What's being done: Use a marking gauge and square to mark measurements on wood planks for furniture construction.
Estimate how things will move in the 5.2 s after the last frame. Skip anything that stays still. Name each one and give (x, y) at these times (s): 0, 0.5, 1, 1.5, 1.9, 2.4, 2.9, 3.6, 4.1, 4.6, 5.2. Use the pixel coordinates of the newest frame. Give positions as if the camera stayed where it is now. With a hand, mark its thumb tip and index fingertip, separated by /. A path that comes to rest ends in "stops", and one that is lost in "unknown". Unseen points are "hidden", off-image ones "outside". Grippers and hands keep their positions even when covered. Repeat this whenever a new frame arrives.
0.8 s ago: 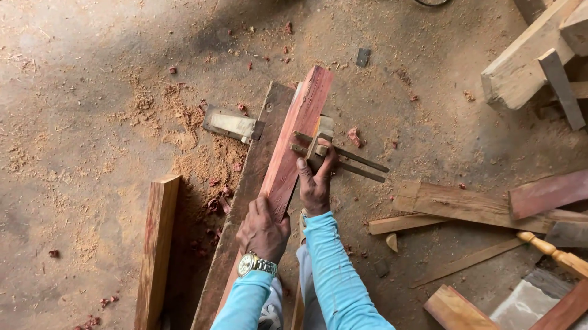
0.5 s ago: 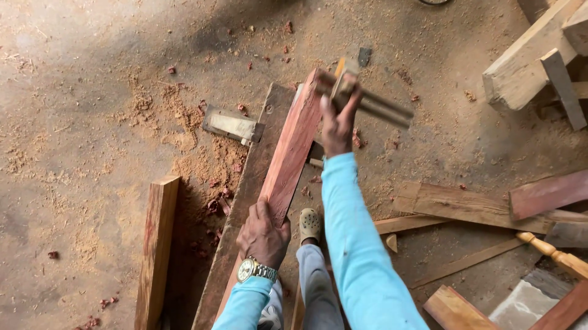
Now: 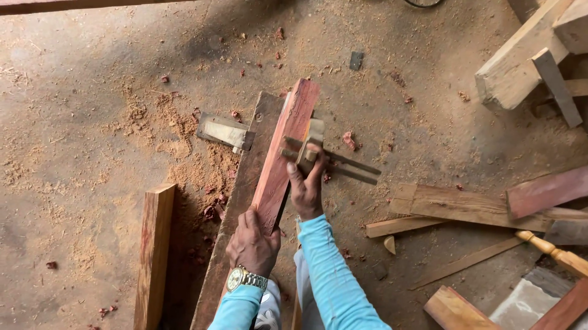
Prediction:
reddish wood plank: (273, 188) (273, 190) (275, 189) (273, 184) (273, 194) (265, 208) (254, 243) (254, 266) (251, 286) (254, 310) (352, 303)
wooden marking gauge: (314, 153) (335, 98) (340, 86) (318, 145) (342, 83) (353, 265) (352, 290) outside (317, 325) outside outside
left hand: (277, 231)/(254, 206) (277, 231)/(254, 207) (277, 235)/(254, 210) (274, 234)/(252, 207) (276, 232)/(253, 205) (276, 236)/(250, 212) outside outside outside outside outside
right hand: (295, 160)/(311, 142) (313, 107)/(332, 87) (317, 96)/(337, 76) (297, 152)/(313, 135) (322, 86)/(341, 66) (343, 250)/(360, 242) (329, 288)/(341, 266) outside/(303, 313) outside/(304, 300) outside/(323, 313) outside/(390, 292)

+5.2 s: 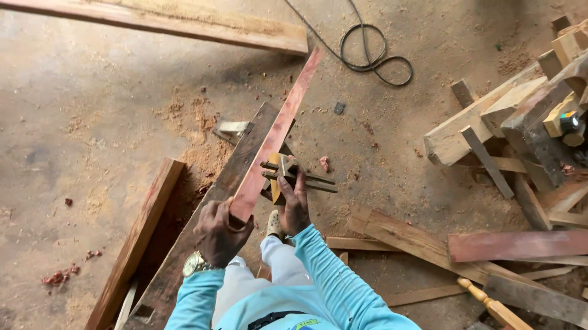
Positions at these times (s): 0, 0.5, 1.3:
reddish wood plank: (271, 147) (294, 111) (292, 69)
wooden marking gauge: (286, 176) (307, 146) (313, 104)
left hand: (248, 217)/(231, 197) (283, 166)/(267, 152) (292, 117)/(277, 104)
right hand: (283, 179)/(291, 158) (318, 140)/(313, 132) (319, 92)/(317, 88)

